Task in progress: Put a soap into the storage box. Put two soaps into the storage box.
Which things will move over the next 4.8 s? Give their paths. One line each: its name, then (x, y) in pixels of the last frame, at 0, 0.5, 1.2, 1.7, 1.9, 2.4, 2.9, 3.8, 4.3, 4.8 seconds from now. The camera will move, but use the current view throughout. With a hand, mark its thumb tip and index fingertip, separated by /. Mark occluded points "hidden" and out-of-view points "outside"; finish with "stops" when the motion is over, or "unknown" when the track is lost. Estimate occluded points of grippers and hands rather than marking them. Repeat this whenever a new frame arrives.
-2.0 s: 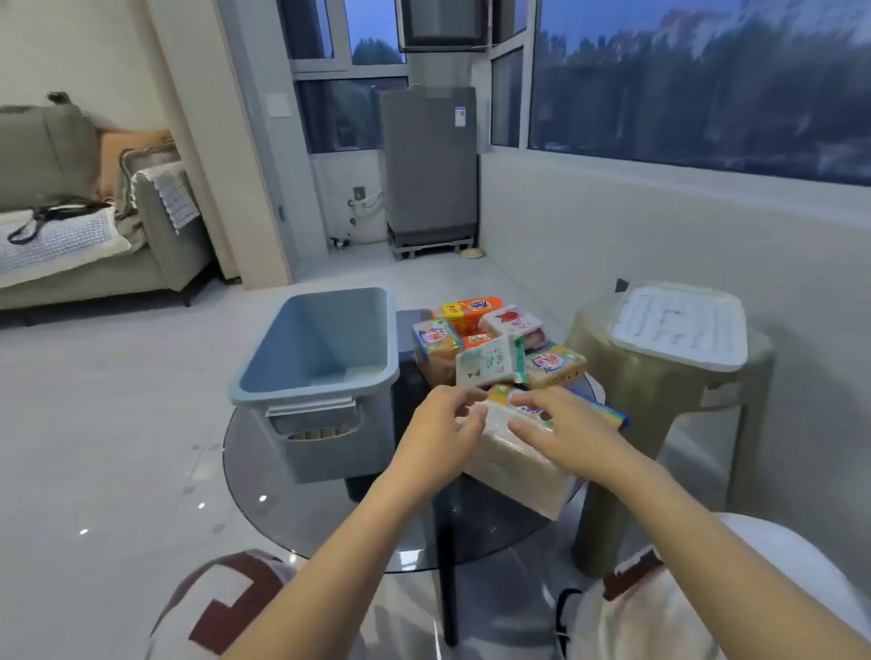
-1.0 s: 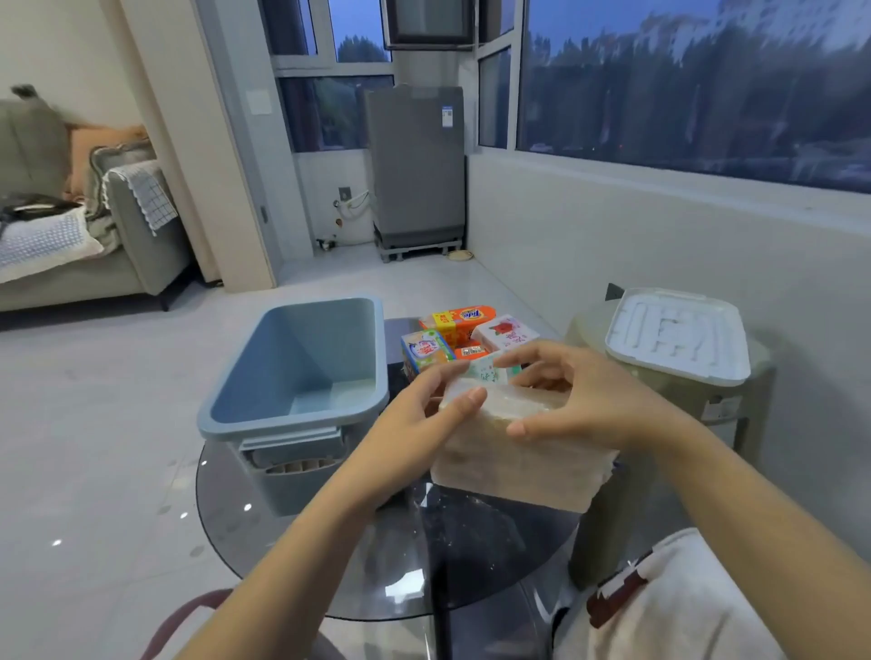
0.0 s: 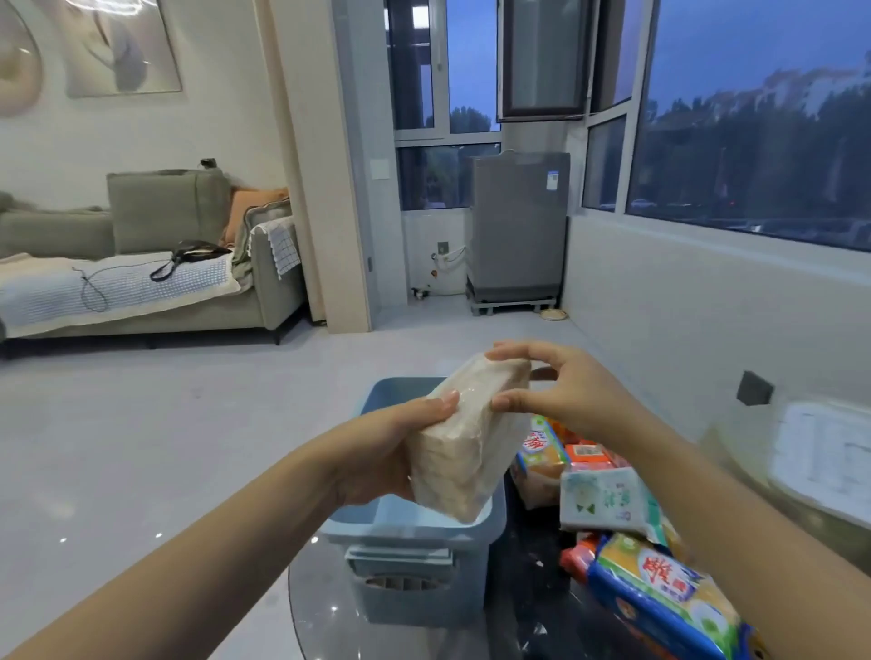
cream soap block in clear wrap: (470, 438) (434, 450) (462, 459) (467, 459) (461, 432) stops
thick amber soap pack with green-blue label: (539, 460) (539, 460) (539, 460) (539, 460) (539, 460) (539, 460) (529, 464) (557, 397) (501, 385) (416, 457)
left hand: (458, 399)/(479, 417) (436, 436)/(448, 452) (463, 458)/(472, 442) (461, 407)/(456, 435) (484, 376)/(484, 379) (574, 418)/(567, 436) (562, 437)/(506, 399) (574, 367)/(534, 339) (509, 368)/(507, 358) (425, 430)/(430, 439)
right hand: (484, 400)/(482, 351) (477, 434)/(475, 402) unknown

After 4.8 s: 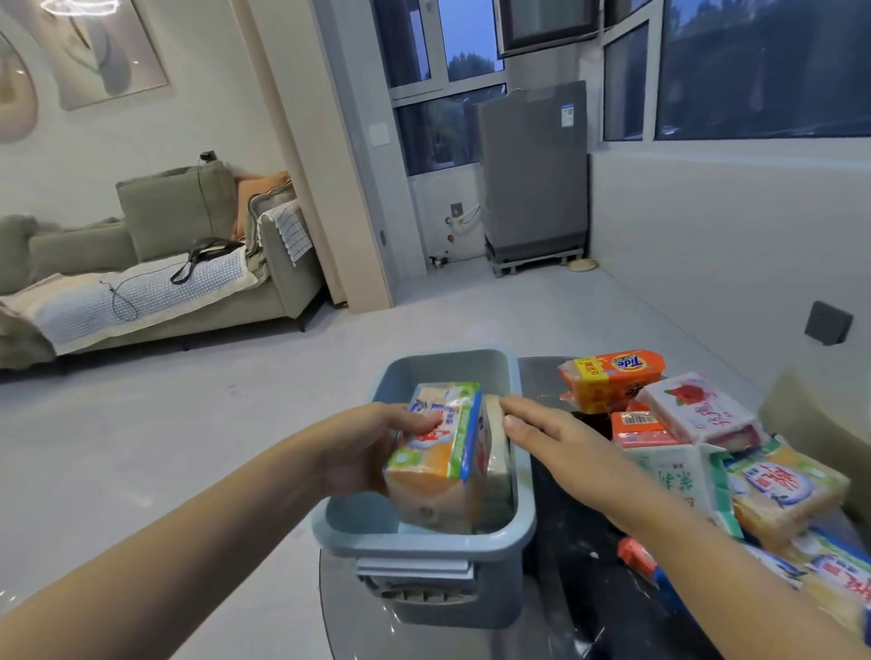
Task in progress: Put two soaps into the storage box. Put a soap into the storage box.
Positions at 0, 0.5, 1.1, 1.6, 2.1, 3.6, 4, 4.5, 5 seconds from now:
thick amber soap pack with green-blue label: (438, 453) (462, 489) (498, 516) (500, 514) (498, 520) (491, 509) stops
orange Tide soap pack: (614, 377) (614, 377) (614, 377) (614, 377) (614, 377) (616, 376) (607, 380) (605, 329) (471, 376)
white-pink soap with rose print: (700, 411) (700, 411) (700, 411) (700, 411) (700, 411) (679, 415) (674, 416) (687, 413) (700, 410)
left hand: (444, 422)/(451, 431) (461, 467)/(467, 495) (496, 520)/(504, 534) (508, 498)/(512, 530) (505, 494)/(497, 532) (635, 366)/(621, 346) (627, 383)/(621, 352) (629, 318)/(599, 300) (455, 343)/(459, 351)
right hand: (503, 414)/(494, 385) (491, 431)/(491, 388) (503, 441)/(507, 383) (510, 440)/(513, 382) (514, 445)/(517, 383) (672, 382)/(662, 362) (671, 381)/(665, 361) (648, 329)/(653, 309) (474, 335)/(471, 346)

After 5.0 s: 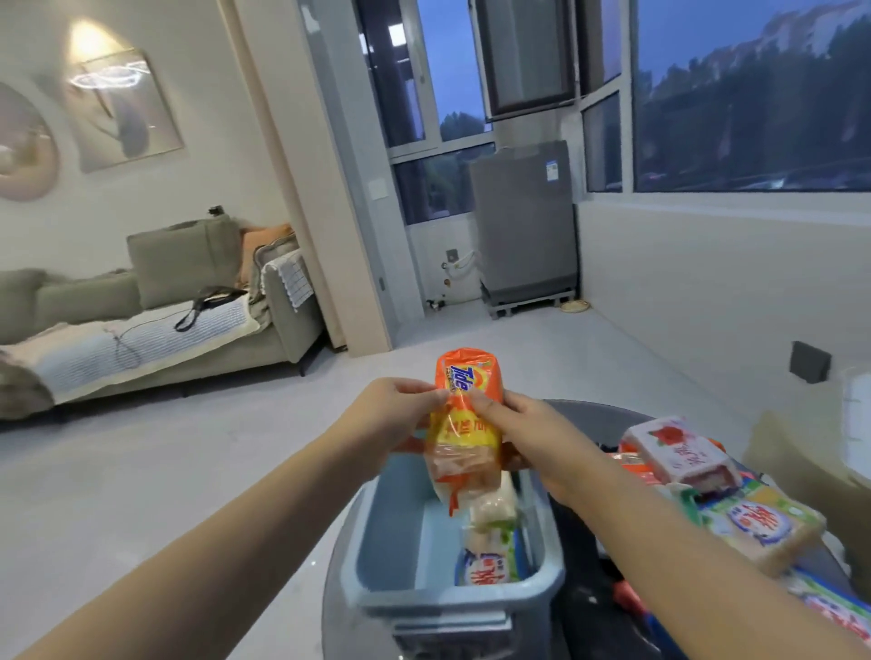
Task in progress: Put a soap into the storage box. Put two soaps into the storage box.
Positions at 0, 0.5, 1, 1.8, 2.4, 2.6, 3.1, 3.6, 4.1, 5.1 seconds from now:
orange Tide soap pack: (464, 425) (438, 472) (435, 489) (447, 505) (460, 482) stops
white-pink soap with rose print: (680, 453) (680, 453) (680, 453) (680, 453) (680, 453) (680, 453) (668, 442) (669, 446) (710, 439) (661, 434)
white-green jasmine soap: (682, 501) (682, 501) (682, 501) (682, 501) (682, 501) (682, 501) (682, 501) (656, 520) (654, 514) (655, 472)
left hand: (448, 394)/(453, 401) (423, 452)/(423, 451) (430, 437)/(432, 456) (449, 439)/(447, 469) (460, 403)/(476, 439) (536, 400)/(550, 434) (670, 435)/(674, 460) (659, 511)/(666, 475) (663, 496)/(663, 484) (633, 386)/(642, 408)
right hand: (465, 388)/(463, 396) (438, 450)/(450, 452) (450, 460)/(449, 472) (466, 441)/(465, 460) (499, 399)/(492, 404) (576, 401)/(564, 400) (701, 437)/(690, 438) (683, 445)/(689, 449) (741, 432)/(736, 428) (682, 439)/(659, 436)

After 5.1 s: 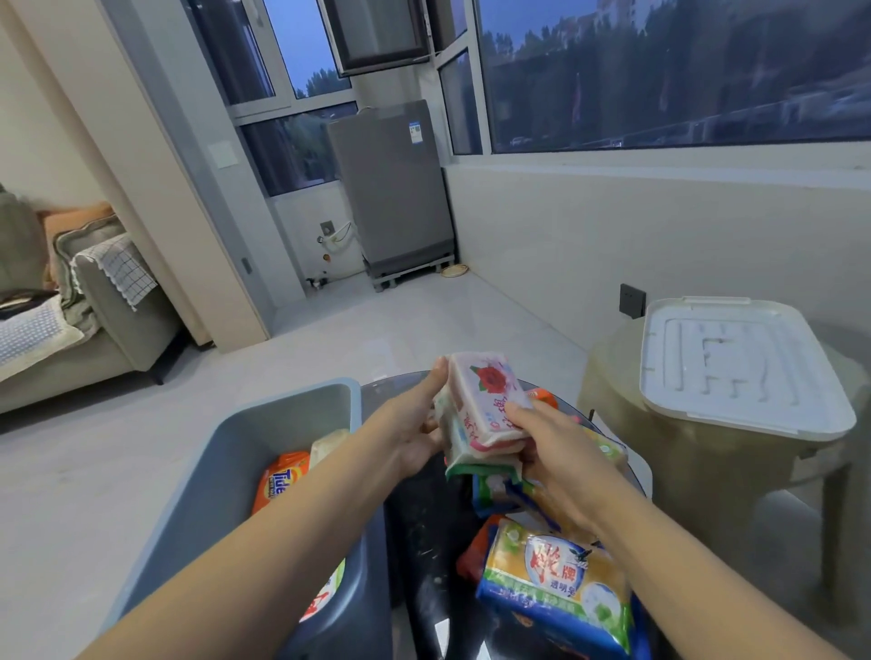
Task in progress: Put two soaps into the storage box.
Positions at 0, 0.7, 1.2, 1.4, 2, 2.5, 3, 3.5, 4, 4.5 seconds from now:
white-pink soap with rose print: (487, 400) (351, 394) (279, 420) (304, 436) (324, 441) (312, 437) stops
white-green jasmine soap: (472, 446) (351, 473) (270, 485) (295, 495) (317, 498) stops
pair of orange-red soaps with barcode: (543, 399) (543, 399) (543, 399) (543, 399) (543, 399) (543, 399) (543, 399) (497, 430) (494, 414) (508, 390)
left hand: (454, 357)/(468, 377) (371, 363)/(383, 388) (297, 384)/(316, 407) (320, 406)/(321, 432) (333, 403)/(341, 439) (326, 404)/(295, 391) (484, 427)/(464, 406) (473, 437)/(458, 427) (461, 409)/(443, 397) (485, 374)/(474, 371)
right hand: (503, 403)/(484, 404) (374, 405)/(357, 365) (304, 437)/(288, 407) (324, 447)/(335, 398) (333, 457)/(347, 399) (376, 441)/(374, 404) (524, 425)/(508, 413) (536, 412)/(535, 405) (525, 403)/(521, 412) (531, 361)/(528, 353)

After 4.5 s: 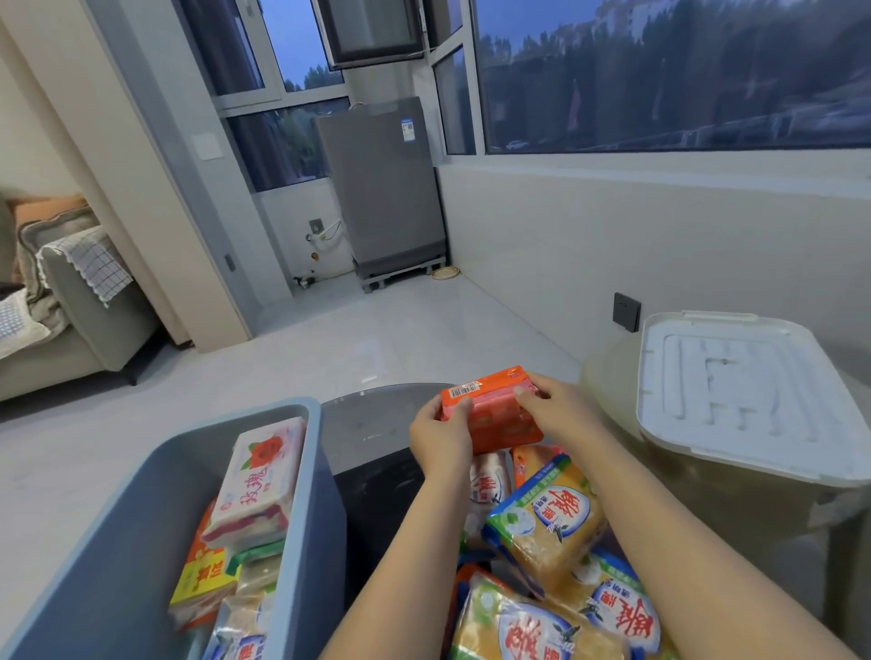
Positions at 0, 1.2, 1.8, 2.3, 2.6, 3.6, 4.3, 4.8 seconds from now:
pair of orange-red soaps with barcode: (491, 410) (351, 423) (117, 564) (123, 641) (163, 640) (184, 659) (175, 659) (175, 659)
yellow soap with blue-green label: (550, 518) (550, 518) (550, 518) (550, 518) (550, 518) (550, 518) (550, 518) (541, 534)
left hand: (464, 395)/(453, 391) (301, 415)/(290, 395) outside/(51, 608) (52, 628)/(58, 565) (58, 628)/(54, 556) (25, 626)/(44, 567) (251, 612)/(269, 569) (478, 564)/(479, 528)
right hand: (516, 382)/(514, 371) (372, 391)/(389, 352) (104, 535)/(110, 490) (76, 634)/(68, 580) (116, 643)/(123, 645) (125, 654)/(159, 600) (354, 570)/(326, 547) (544, 526)/(543, 485)

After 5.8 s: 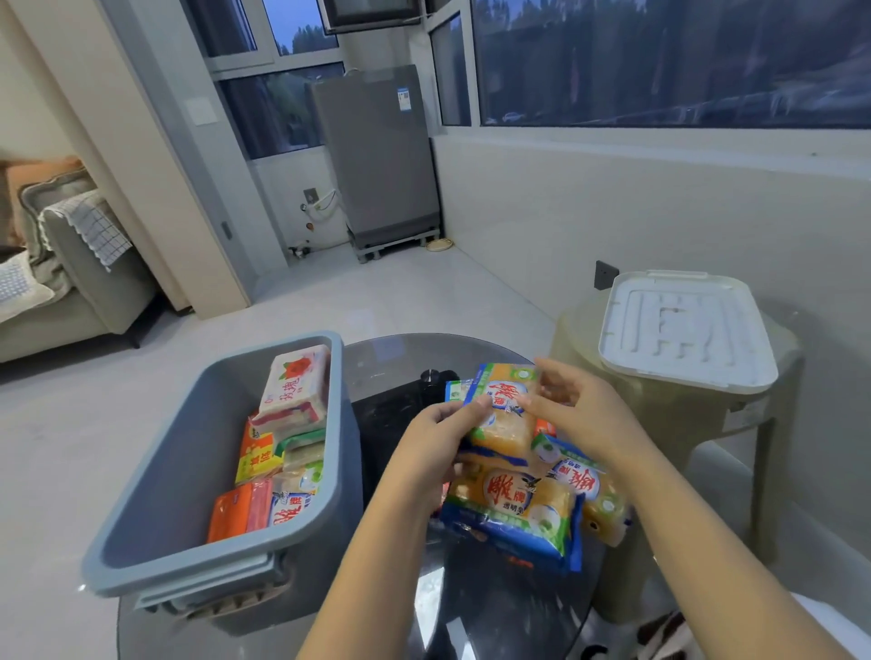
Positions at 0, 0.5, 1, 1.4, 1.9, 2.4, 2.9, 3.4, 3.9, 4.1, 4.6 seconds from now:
yellow soap with blue-green label: (499, 408) (425, 430) (415, 444) (416, 442) (313, 413) (214, 487) (263, 485) (213, 516) (213, 516) hidden hidden
yellow soap in blue-edged wrapper: (510, 506) (509, 503) (504, 507) (519, 491) (473, 424) (381, 410) (331, 405) (337, 405) (292, 428) (291, 451) (306, 461)
left hand: (490, 396)/(487, 413) (414, 419)/(395, 411) (406, 438)/(385, 427) (407, 433)/(387, 422) (318, 400)/(319, 387) (260, 475)/(259, 450) (302, 499)/(285, 484) (239, 380)/(267, 399) (249, 431)/(265, 403) (254, 448)/(269, 428) (281, 456)/(275, 448)
right hand: (516, 394)/(531, 350) (504, 523)/(504, 470) (490, 536)/(513, 484) (503, 500)/(526, 466) (460, 426)/(481, 397) (352, 409)/(380, 377) (297, 391)/(327, 368) (329, 385)/(334, 369) (278, 417)/(287, 386) (281, 438)/(293, 402) (301, 460)/(306, 406)

